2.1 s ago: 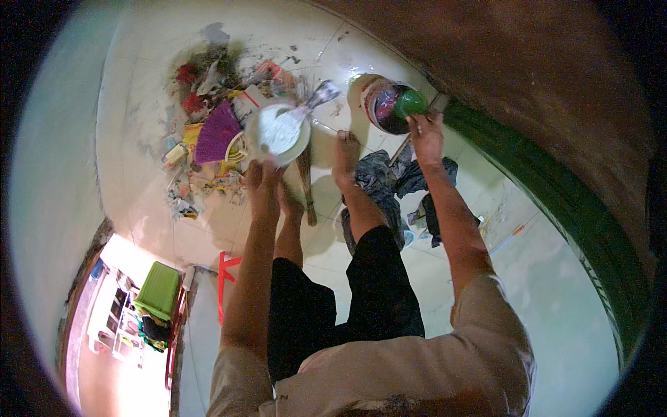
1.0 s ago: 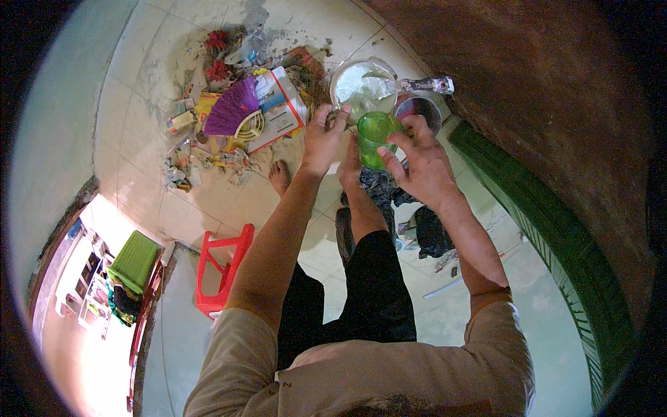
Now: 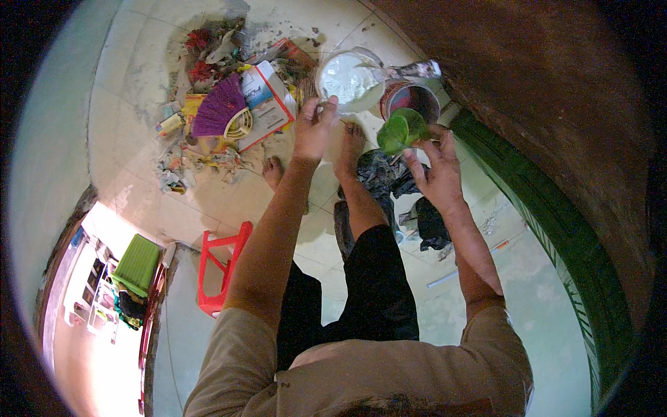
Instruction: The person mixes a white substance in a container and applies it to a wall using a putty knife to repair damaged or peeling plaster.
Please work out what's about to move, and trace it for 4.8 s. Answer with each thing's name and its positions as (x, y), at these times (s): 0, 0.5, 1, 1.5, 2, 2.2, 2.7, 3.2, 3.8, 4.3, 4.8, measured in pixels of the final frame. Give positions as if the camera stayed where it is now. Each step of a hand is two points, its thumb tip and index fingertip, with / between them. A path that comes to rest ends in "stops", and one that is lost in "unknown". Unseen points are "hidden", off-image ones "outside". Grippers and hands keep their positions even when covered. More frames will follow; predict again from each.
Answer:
clear plastic tub of white putty: (350, 80) (302, 94) (273, 133) (89, 361) hidden hidden (93, 383) (91, 375) stops
putty knife: (401, 72) (361, 81) (349, 107) hidden hidden hidden hidden hidden hidden hidden hidden
green plastic cup: (402, 131) (416, 111) (411, 120) (403, 136) stops
left hand: (331, 98)/(332, 107) (284, 121)/(282, 114) (248, 168)/(257, 165) (93, 382)/(78, 298) unknown
right hand: (409, 153)/(416, 142) (413, 118)/(415, 111) (367, 165)/(389, 90) unknown

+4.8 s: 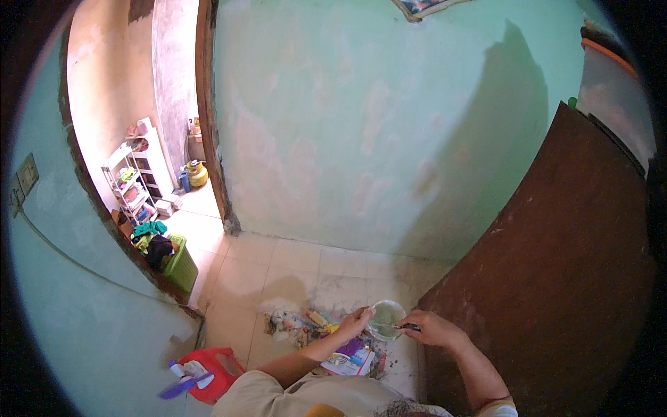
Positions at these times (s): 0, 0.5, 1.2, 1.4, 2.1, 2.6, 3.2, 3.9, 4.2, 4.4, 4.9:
putty knife: (400, 326) (405, 320) (398, 323) (404, 321) (407, 313) (398, 315) (391, 311) (401, 318) (402, 318) (402, 319) (390, 333)
left hand: (370, 311)/(371, 309) (375, 314)/(372, 311) (371, 314)/(369, 311) (370, 314)/(367, 311) (375, 313)/(374, 313) (371, 308)/(369, 307) (370, 309)/(370, 310) (368, 308)/(364, 305) (367, 309)/(364, 303) (367, 311)/(365, 305) (359, 314)/(353, 306)
right hand: (404, 329)/(402, 324) (411, 320)/(414, 318) (404, 326)/(405, 323) (409, 323)/(413, 322) (411, 315)/(415, 313) (403, 315)/(406, 317) (399, 318)/(400, 313) (407, 317)/(411, 319) (410, 315)/(413, 318) (409, 318)/(413, 318) (398, 336)/(401, 340)

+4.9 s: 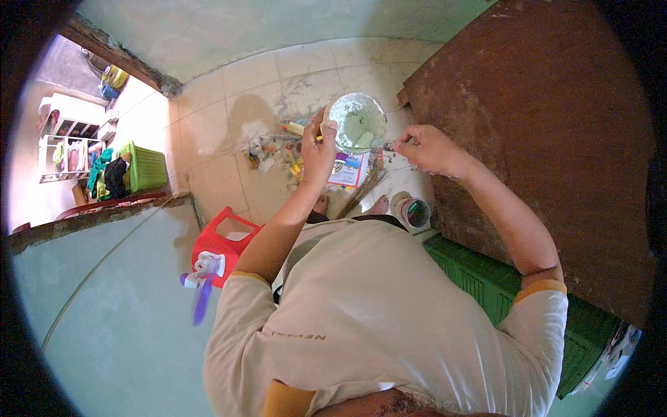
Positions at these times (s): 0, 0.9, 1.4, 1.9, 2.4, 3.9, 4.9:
clear plastic tub of white putty: (355, 123) (363, 128) (363, 130) (370, 127) (376, 141) (419, 176) (420, 172)
putty knife: (385, 145) (394, 134) (382, 147) (386, 139) (387, 133) (419, 194) (425, 188)
left hand: (334, 124)/(323, 114) (339, 124)/(333, 116) (339, 124)/(337, 119) (346, 121)/(342, 116) (353, 128)/(355, 123) (406, 172)/(399, 156) (408, 165)/(401, 153)
right hand: (397, 149)/(401, 152) (402, 127)/(408, 143) (394, 156)/(397, 152) (402, 150)/(402, 147) (409, 147)/(408, 144) (423, 204)/(423, 201) (429, 200)/(429, 196)

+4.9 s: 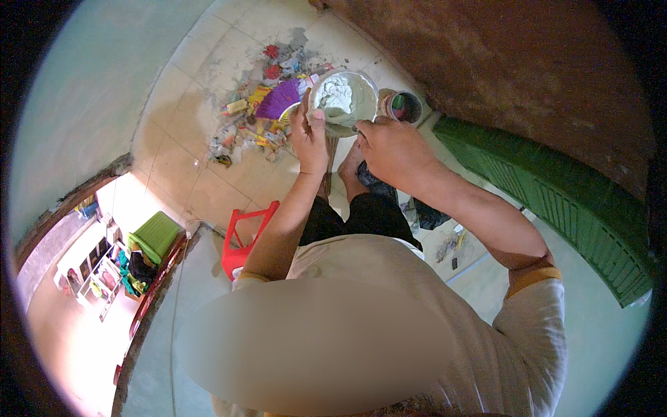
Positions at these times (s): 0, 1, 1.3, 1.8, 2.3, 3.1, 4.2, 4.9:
clear plastic tub of white putty: (343, 102) (351, 92) (353, 96) (356, 75) (351, 76) (358, 75) (367, 76) (369, 79)
putty knife: (353, 126) (371, 96) (363, 96) (383, 66) (377, 65) (381, 66) (389, 70) (401, 76)
green plastic cup: (399, 103) (399, 103) (399, 103) (399, 103) (402, 103) (405, 105) (397, 103) (374, 85)
left hand: (317, 109)/(306, 95) (330, 91)/(325, 85) (338, 89)/(338, 86) (339, 69)/(342, 71) (335, 71)/(337, 70) (343, 70)/(348, 71) (355, 71)/(357, 70) (360, 73)/(362, 72)
right hand: (365, 141)/(366, 131) (383, 105)/(382, 98) (378, 105)/(372, 95) (415, 83)/(415, 83) (400, 114)/(401, 114) (403, 108)/(409, 97) (397, 110)/(407, 108) (374, 92)/(382, 85)

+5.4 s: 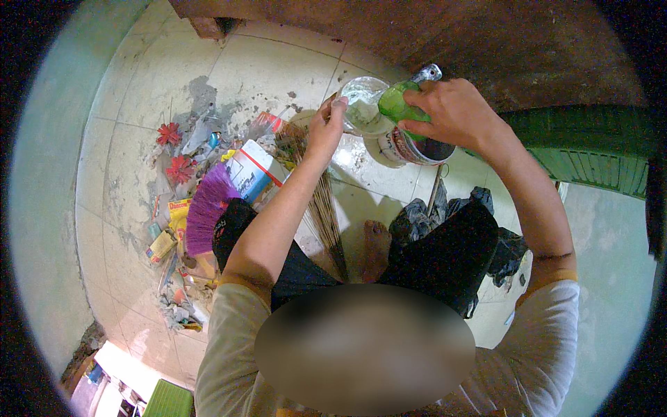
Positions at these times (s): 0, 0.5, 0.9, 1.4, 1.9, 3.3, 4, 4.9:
clear plastic tub of white putty: (364, 106) (352, 97) (339, 89) (339, 97) (336, 109) (340, 109) (341, 121) (333, 110)
putty knife: (422, 76) (391, 67) (378, 54) (379, 74) (363, 127) (388, 105) (386, 117) (380, 113)
green plastic cup: (403, 107) (439, 115) (426, 127) hidden hidden hidden hidden hidden
left hand: (341, 100)/(342, 99) (325, 93)/(331, 96) (306, 88)/(312, 91) (304, 90)/(310, 94) (306, 97)/(309, 103) (307, 101)/(309, 105) (311, 106)/(314, 112) (295, 104)/(300, 99)
right hand: (409, 124)/(414, 100) (441, 123)/(451, 114) (425, 136)/(435, 130) (385, 67)/(386, 75) (362, 137)/(355, 119) (381, 110)/(381, 100) (380, 128)/(373, 113) (377, 116)/(378, 112)

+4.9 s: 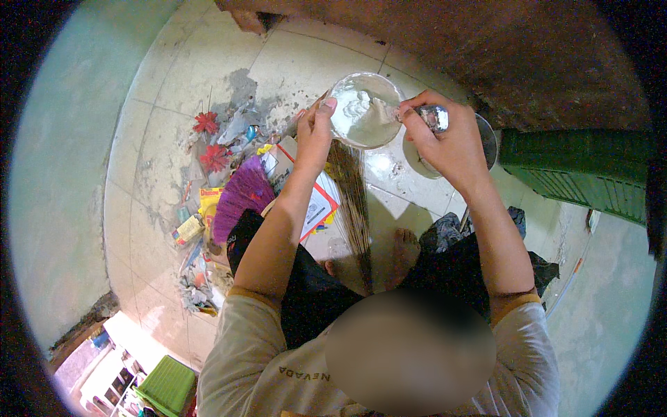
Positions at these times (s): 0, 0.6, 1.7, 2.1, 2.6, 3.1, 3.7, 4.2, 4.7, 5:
clear plastic tub of white putty: (366, 111) (352, 100) (360, 98) (363, 99) (370, 91) hidden hidden hidden hidden hidden
putty knife: (410, 114) (392, 120) (403, 115) (409, 106) (427, 83) hidden hidden hidden hidden hidden
left hand: (326, 101)/(334, 98) (312, 105)/(325, 102) (324, 98)/(330, 95) (325, 96)/(333, 96) (326, 85)/(327, 87) unknown
right hand: (406, 116)/(408, 113) (396, 113)/(389, 116) (398, 127)/(395, 109) (401, 117)/(399, 100) (440, 102)/(419, 74) unknown

